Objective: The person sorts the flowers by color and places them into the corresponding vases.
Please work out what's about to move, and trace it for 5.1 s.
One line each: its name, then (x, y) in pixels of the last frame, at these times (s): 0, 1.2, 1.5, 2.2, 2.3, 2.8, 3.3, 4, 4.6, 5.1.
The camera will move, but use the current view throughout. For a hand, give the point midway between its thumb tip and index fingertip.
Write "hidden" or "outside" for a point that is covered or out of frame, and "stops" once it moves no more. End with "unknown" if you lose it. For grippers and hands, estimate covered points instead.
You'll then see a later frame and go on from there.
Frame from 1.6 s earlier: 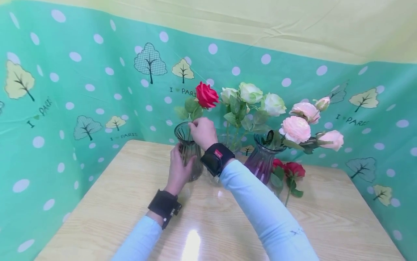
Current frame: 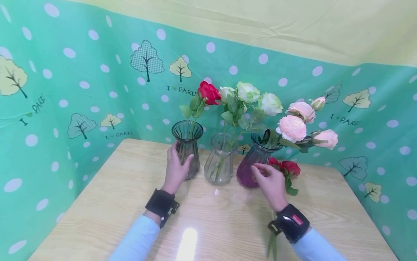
red rose: (288, 181) (285, 190) (285, 191) (306, 182) (307, 181) (315, 181) (309, 176) (300, 150) (271, 126) (255, 114)
right hand: (252, 167) (284, 197) (282, 195) (300, 186) (303, 184) (310, 181) (306, 176) (288, 147) (258, 123) (242, 114)

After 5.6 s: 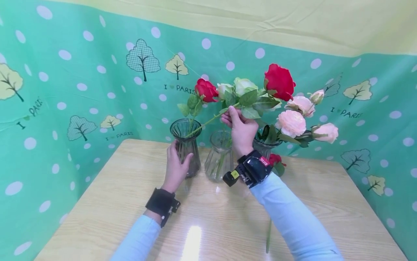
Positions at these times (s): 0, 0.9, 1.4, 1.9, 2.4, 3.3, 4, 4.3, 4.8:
red rose: (238, 105) (225, 108) (218, 110) (206, 112) (203, 113) stops
right hand: (227, 106) (212, 111) (205, 114) (199, 119) (196, 123) (214, 135) (262, 155) (275, 170) (278, 189)

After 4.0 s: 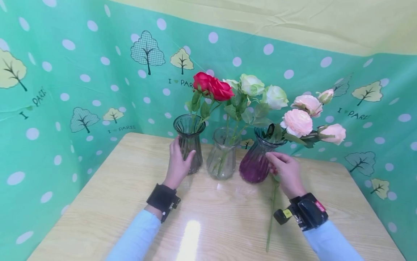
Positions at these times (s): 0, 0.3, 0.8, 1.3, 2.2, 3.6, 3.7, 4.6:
red rose: (274, 189) (274, 189) (274, 189) (275, 187) (274, 188) (302, 162) (299, 158) (272, 124)
right hand: (266, 154) (278, 170) (280, 189) (275, 194) (273, 190) (291, 161) (289, 156) (249, 121)

